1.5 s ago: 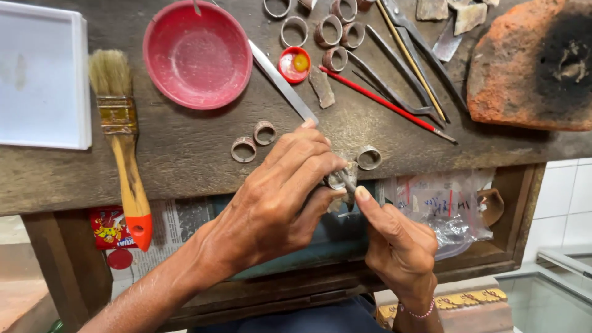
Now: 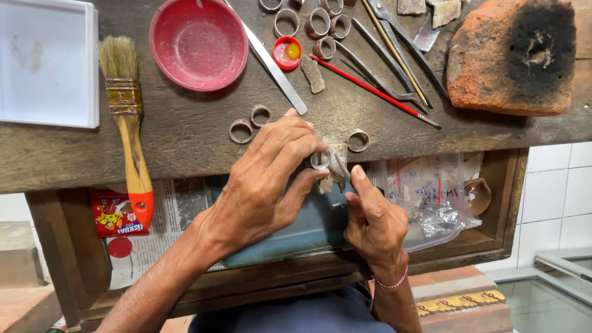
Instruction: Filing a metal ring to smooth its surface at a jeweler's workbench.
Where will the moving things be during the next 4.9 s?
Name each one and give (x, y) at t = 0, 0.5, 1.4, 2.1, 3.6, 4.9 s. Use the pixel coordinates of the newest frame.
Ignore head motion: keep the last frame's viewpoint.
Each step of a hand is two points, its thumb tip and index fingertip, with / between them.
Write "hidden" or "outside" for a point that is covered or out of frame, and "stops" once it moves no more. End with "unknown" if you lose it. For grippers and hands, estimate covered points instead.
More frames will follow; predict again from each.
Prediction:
wide silver ring: (320, 160) (317, 182) (321, 182) (334, 133) (313, 134) (315, 136)
small metal hand file: (343, 173) (346, 171) (346, 170) (377, 162) (347, 168) (349, 164)
left hand: (323, 167)/(322, 147) (313, 202)/(317, 169) (319, 209)/(322, 171) (323, 148)/(350, 118) (323, 143)/(318, 130) (324, 146)/(321, 130)
right hand: (350, 196)/(362, 179) (353, 188)/(358, 167) (347, 192)/(356, 166) (382, 192)/(385, 171) (385, 187)/(360, 173) (384, 182)/(361, 169)

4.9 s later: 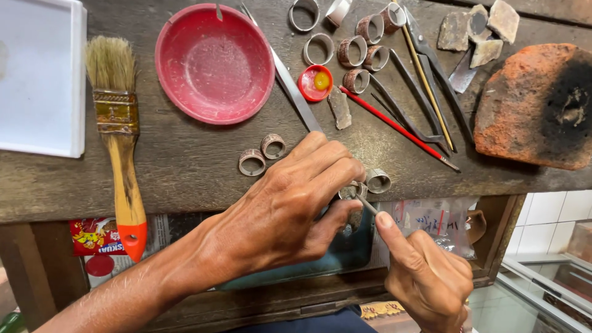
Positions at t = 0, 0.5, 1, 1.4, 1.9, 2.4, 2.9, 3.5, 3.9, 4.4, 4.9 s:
wide silver ring: (348, 191) (349, 192) (350, 192) (353, 194) (350, 195) (352, 196) (355, 200) stops
small metal hand file: (371, 208) (372, 207) (377, 200) (361, 192) (360, 187) (373, 209) (361, 194) (393, 197) (380, 200) (372, 203) (371, 211)
left hand: (356, 201)/(357, 187) (361, 203)/(358, 186) (361, 203)/(361, 187) (364, 202)/(359, 189) (357, 206)/(359, 188) (360, 209)/(360, 193) (345, 215)/(363, 193) (361, 212)/(373, 191) (358, 211)/(380, 188) (357, 207)/(382, 183) (366, 209)/(367, 193)
right hand: (407, 233)/(385, 218) (407, 235)/(387, 218) (416, 228)/(396, 214) (397, 212)/(376, 198) (395, 209)/(373, 195) (406, 231)/(391, 220) (392, 217)/(376, 204) (408, 226)/(412, 209) (399, 228)/(395, 211) (391, 233)/(387, 216) (399, 239)/(386, 223)

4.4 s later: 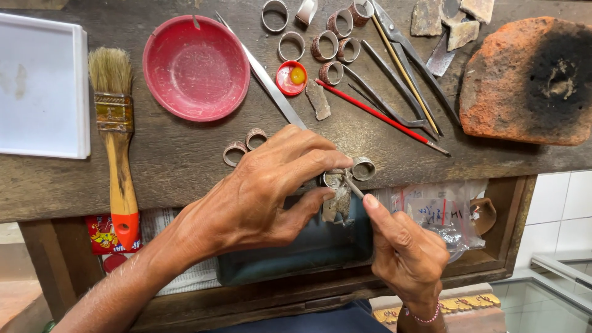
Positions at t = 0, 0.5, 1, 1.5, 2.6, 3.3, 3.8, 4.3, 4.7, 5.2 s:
small metal hand file: (357, 191) (357, 198) (352, 195) (357, 198) (348, 183) (344, 181) (341, 178) (343, 179) (351, 189) (350, 186)
left hand: (332, 190)/(350, 164) (340, 191)/(337, 175) (338, 189)/(337, 173) (342, 187)/(340, 174) stops
right hand: (379, 220)/(372, 202) (386, 225)/(371, 209) (384, 217)/(365, 202) (392, 220)/(372, 206) (386, 202)/(359, 187) (383, 199)/(358, 186) (379, 195)/(353, 183) (379, 197)/(356, 183) (393, 211)/(365, 195) (390, 210)/(364, 193)

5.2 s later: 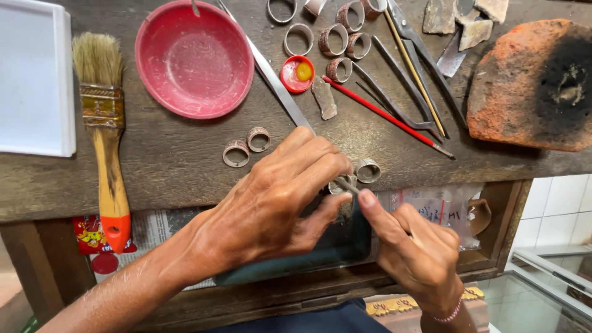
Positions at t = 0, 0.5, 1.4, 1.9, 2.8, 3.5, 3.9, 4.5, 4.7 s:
wide silver ring: (338, 186) (336, 187) (340, 187) (341, 189) (342, 187) (350, 189) (351, 195) (333, 259) (321, 255)
small metal hand file: (352, 188) (350, 189) (352, 185) (358, 197) (352, 192) (358, 194) (413, 208) (356, 242) (342, 241)
left hand: (350, 192)/(344, 179) (350, 192)/(342, 180) (354, 197)/(346, 181) (352, 197)/(346, 183) (355, 198)/(348, 179) (363, 201)/(354, 178) (364, 211)/(356, 186) (333, 292)/(339, 252) (319, 283)/(326, 248)
right hand: (391, 213)/(367, 195) (392, 214)/(367, 198) (391, 209)/(368, 192) (403, 218)/(372, 203) (397, 221)/(370, 202) (406, 220)/(375, 203) (424, 238)/(426, 216) (343, 255)/(346, 249) (331, 253)/(332, 246)

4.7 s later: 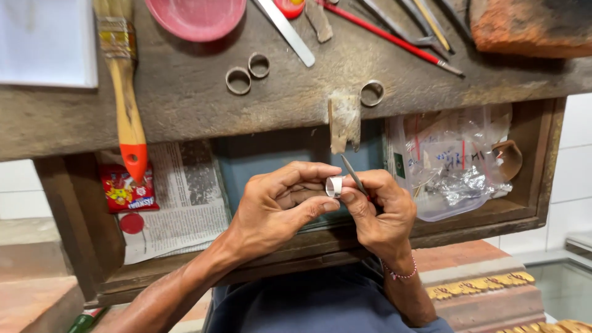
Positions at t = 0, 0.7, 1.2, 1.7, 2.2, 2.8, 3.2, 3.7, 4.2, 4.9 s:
wide silver ring: (334, 187) (325, 187) (329, 186) (329, 189) (326, 187) (316, 181) (318, 183) (321, 182) stops
small metal hand file: (356, 178) (350, 187) (350, 186) (351, 185) (343, 190) (358, 178) (365, 152) (363, 151) (339, 183) (346, 182)
left hand: (333, 207)/(337, 173) (321, 203)/(332, 169) (319, 196)/(324, 184) (317, 197)/(317, 175) (323, 207)/(325, 177) (319, 196)/(320, 169) (319, 198)/(323, 171) (322, 201)/(326, 174) (324, 200)/(331, 183) (307, 179)/(323, 167)
right hand: (346, 190)/(346, 184) (342, 190)/(342, 180) (342, 196)/(355, 187) (341, 198)/(348, 183) (335, 202)/(344, 190) (346, 188)/(356, 179) (361, 168)/(363, 153) (360, 168)/(362, 154) (340, 189)/(334, 176) (337, 195)/(345, 187)

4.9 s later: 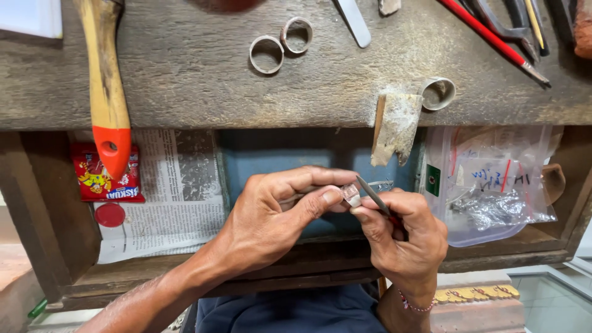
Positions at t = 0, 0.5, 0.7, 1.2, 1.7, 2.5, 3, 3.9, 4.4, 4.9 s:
wide silver ring: (352, 195) (351, 193) (352, 195) (358, 202) (354, 198) (350, 197) (348, 193) (349, 196) (348, 196) (369, 135)
small metal hand file: (375, 197) (371, 195) (374, 192) (375, 188) (367, 195) (351, 203) (384, 179) (377, 174) (377, 174) (417, 179)
left hand: (337, 195)/(355, 180) (336, 199)/(356, 178) (337, 198)/(353, 183) (344, 204)/(348, 201) (340, 200)/(353, 185) (349, 222)/(362, 182) (347, 221)/(358, 176) (351, 227)/(360, 179) (352, 221)/(363, 175) (368, 152)/(393, 99)
right hand: (362, 210)/(373, 203) (361, 211)/(370, 202) (368, 208)/(375, 197) (381, 207)/(377, 195) (367, 211)/(373, 202) (358, 216)/(363, 203) (385, 198)/(388, 183) (385, 199)/(386, 179) (386, 200)/(382, 178) (426, 205)/(421, 181)

